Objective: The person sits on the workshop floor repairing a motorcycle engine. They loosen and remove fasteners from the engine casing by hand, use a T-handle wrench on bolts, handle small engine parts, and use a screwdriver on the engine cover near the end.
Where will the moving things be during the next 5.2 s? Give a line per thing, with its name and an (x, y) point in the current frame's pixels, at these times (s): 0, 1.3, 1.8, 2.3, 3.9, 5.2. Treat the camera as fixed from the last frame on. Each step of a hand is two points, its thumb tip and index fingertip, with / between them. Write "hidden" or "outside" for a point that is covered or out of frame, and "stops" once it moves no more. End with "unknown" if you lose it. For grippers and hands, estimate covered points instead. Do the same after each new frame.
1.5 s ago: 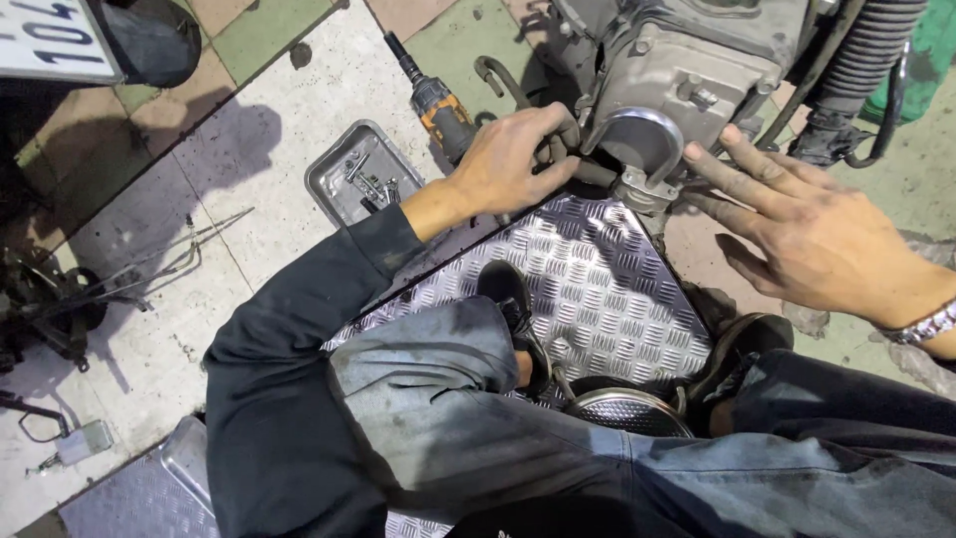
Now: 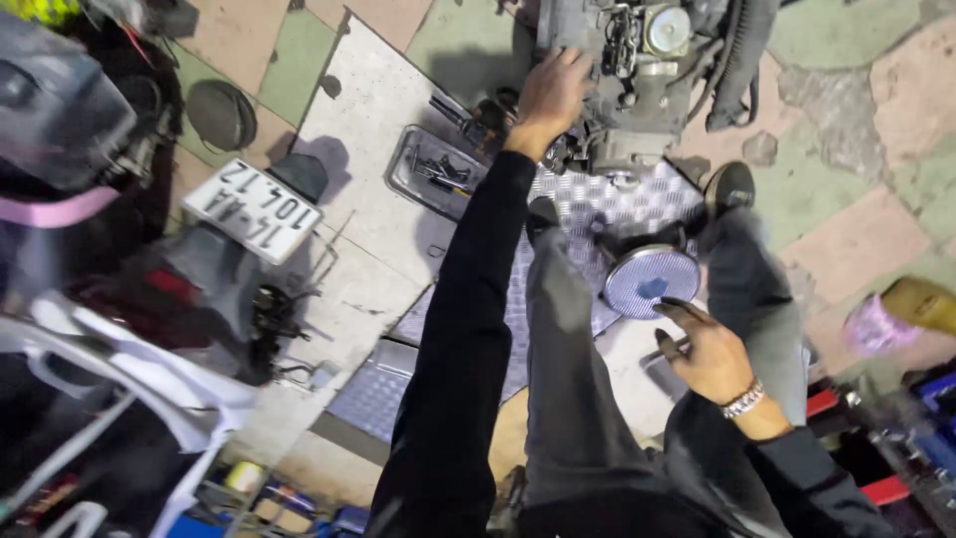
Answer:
left hand: (589, 85)/(582, 66) (794, 495)/(793, 475) (776, 493)/(780, 477) (749, 485)/(750, 469) (679, 394)/(681, 389) (667, 368)/(669, 356)
right hand: (662, 341)/(661, 307) outside/(808, 536) (800, 536)/(811, 516) (757, 518)/(772, 505) (718, 428)/(729, 431) (711, 492)/(696, 492)

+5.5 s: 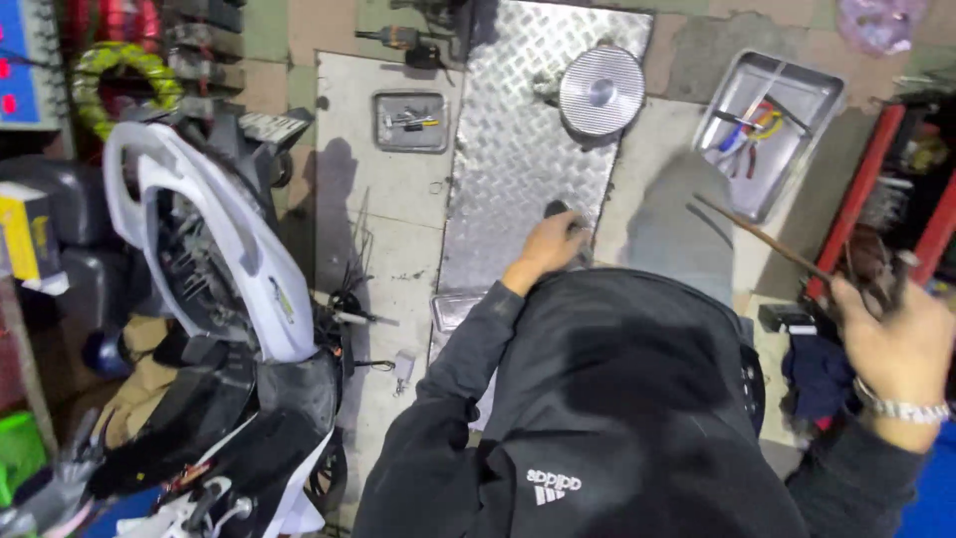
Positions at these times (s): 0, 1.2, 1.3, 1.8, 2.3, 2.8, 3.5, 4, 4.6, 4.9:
T-handle socket wrench: (799, 262) outside outside outside (651, 26) (607, 15) (470, 257) (436, 332) (368, 308) (386, 309)
round metal stool: (600, 91) (600, 91) (600, 91) (600, 91) (600, 91) (600, 91) (600, 91) (600, 91) (600, 91) (498, 330)
left hand: (590, 237)/(583, 225) (650, 52)/(668, 13) (645, 60)/(663, 24) (661, 46)/(676, 25) (650, 68)/(660, 47) (617, 54)/(618, 36) (496, 264)/(474, 259) (455, 349)/(450, 344) (411, 357)/(414, 357) (440, 348)/(437, 347)
right hand: (840, 295)/(864, 324) (660, 62)/(677, 46) (662, 70)/(677, 56) (682, 46)/(695, 31) (671, 61)/(684, 46) (637, 51)/(643, 29) (502, 231)/(506, 218) (453, 314)/(457, 298) (385, 316)/(410, 319) (397, 318)/(412, 323)

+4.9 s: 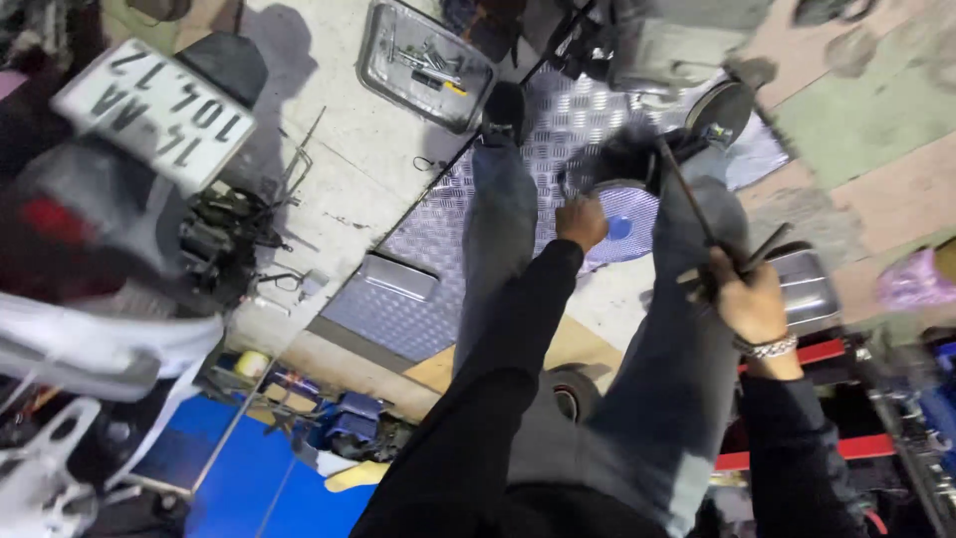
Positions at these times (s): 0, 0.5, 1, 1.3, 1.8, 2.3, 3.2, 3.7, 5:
T-handle socket wrench: (696, 212) (622, 193) (588, 207) (575, 236) (444, 202) (440, 88) (443, 51) (442, 40) (431, 35)
round metal stool: (617, 224) (527, 250) (547, 230) (519, 244) (519, 226) (519, 210) stops
left hand: (598, 214)/(590, 202) (560, 234)/(567, 223) (577, 226)/(581, 223) (600, 261)/(608, 256) (425, 290)/(421, 225) (398, 138)/(390, 125) (393, 102)/(392, 93) (356, 64)/(393, 68) (395, 58)/(400, 39)
right hand: (709, 253)/(698, 259) (634, 236)/(634, 249) (595, 256)/(609, 223) (587, 261)/(599, 259) (445, 254)/(435, 246) (471, 59)/(460, 45) (491, 10)/(473, 0) (454, 39)/(438, 21) (443, 21)/outside

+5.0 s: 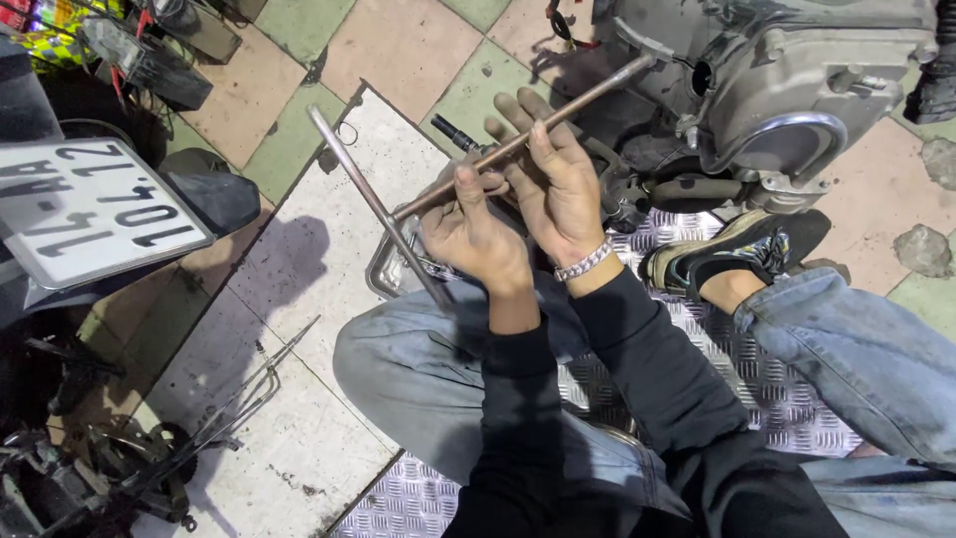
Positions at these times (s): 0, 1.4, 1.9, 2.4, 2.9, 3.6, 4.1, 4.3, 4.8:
T-handle socket wrench: (515, 143) (522, 132) (533, 128) (532, 152) (572, 214) (545, 291) (569, 243) (578, 250) (588, 218)
small metal parts tray: (411, 266) (411, 266) (411, 266) (411, 266) (411, 266) (411, 266) (446, 283) (459, 276) (406, 204)
orange and black impact driver: (481, 157) (481, 157) (481, 157) (481, 157) (481, 157) (481, 157) (526, 198) (553, 194) (544, 186)
small silver bolt: hidden hidden hidden (667, 54) (639, 68) hidden hidden hidden hidden
left hand: (468, 171)/(467, 164) (477, 156)/(461, 160) (511, 141)/(489, 118) (615, 84)/(607, 58) (638, 73)/(631, 54) (425, 310)/(428, 311) (438, 334)/(431, 337) (435, 323)/(429, 329) (376, 238)/(369, 242)
right hand: (538, 113)/(525, 94) (550, 109)/(538, 90) (579, 93)/(557, 93) (573, 103)/(559, 110) (605, 165)/(591, 176) (540, 254)/(534, 284) (548, 223)/(564, 194) (566, 188)/(567, 187) (582, 167)/(572, 176)

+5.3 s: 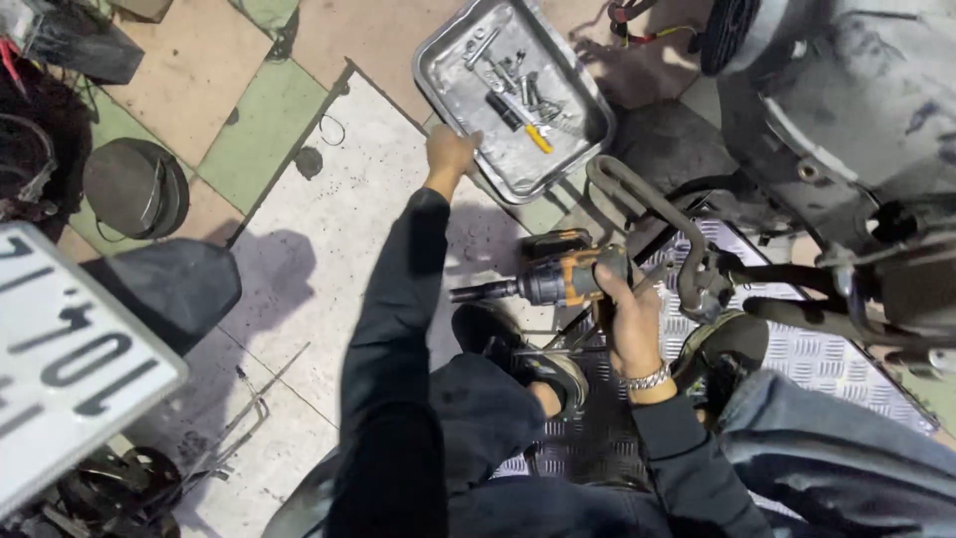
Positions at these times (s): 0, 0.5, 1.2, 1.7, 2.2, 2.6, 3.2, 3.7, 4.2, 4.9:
T-handle socket wrench: (635, 291) (465, 256) (612, 234) (525, 121) (532, 87) (539, 82) (548, 85) (535, 79) (529, 75) (557, 88)
orange and black impact driver: (568, 278) (426, 241) (394, 229) stops
left hand: (475, 133)/(456, 141) (426, 287)/(433, 207) (441, 378)/(444, 318) (362, 111)/(374, 121) (375, 38)/(398, 32) (441, 100)/(434, 58) (482, 61)/(480, 80) (374, 81)/(331, 54) (376, 4)/(396, 31) outside
right hand: (604, 272)/(602, 257) (430, 222)/(433, 208) (704, 147)/(633, 176) (600, 113)/(577, 111) (601, 97)/(585, 78) (598, 74)/(583, 73) (579, 84)/(573, 72) (589, 71)/(575, 69) (600, 77)/(578, 77) (635, 98)/(617, 84)

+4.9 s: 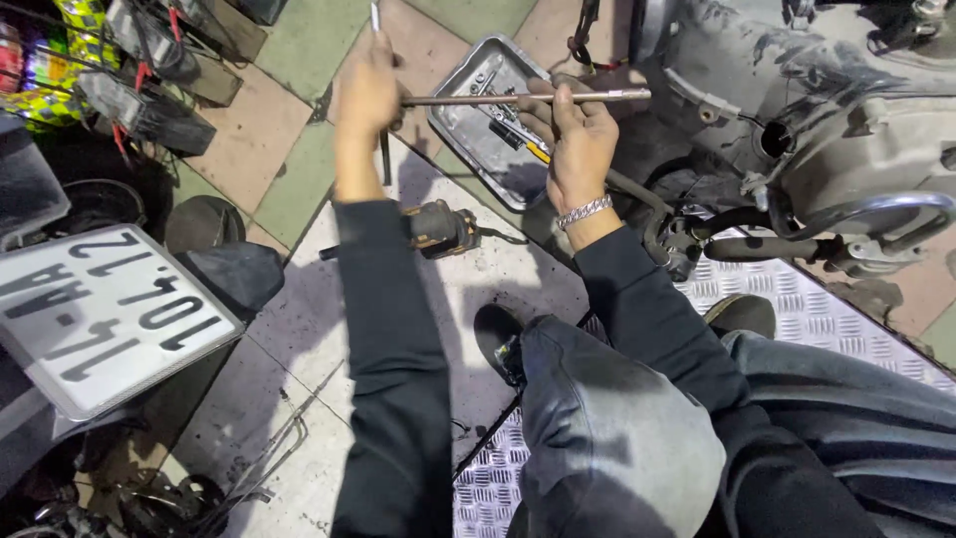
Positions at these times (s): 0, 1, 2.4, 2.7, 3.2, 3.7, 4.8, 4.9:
T-handle socket wrench: (515, 99) (519, 107) (492, 109) (393, 127) (468, 73) (506, 46) (513, 38) (515, 32)
left hand: (370, 39)/(405, 46) (509, 132)/(513, 137) (449, 103)/(451, 97) (391, 118)/(387, 111) (418, 72)/(429, 61) (425, 51)/(427, 25) (444, 19)/(437, 17) (455, 24)/outside
right hand: (567, 87)/(554, 83) (578, 76)/(568, 98) (629, 95)/(606, 84) (531, 138)/(518, 144) (544, 51)/(528, 42) (585, 30)/(566, 29) (559, 14)/(551, 18) (555, 19)/(555, 5)

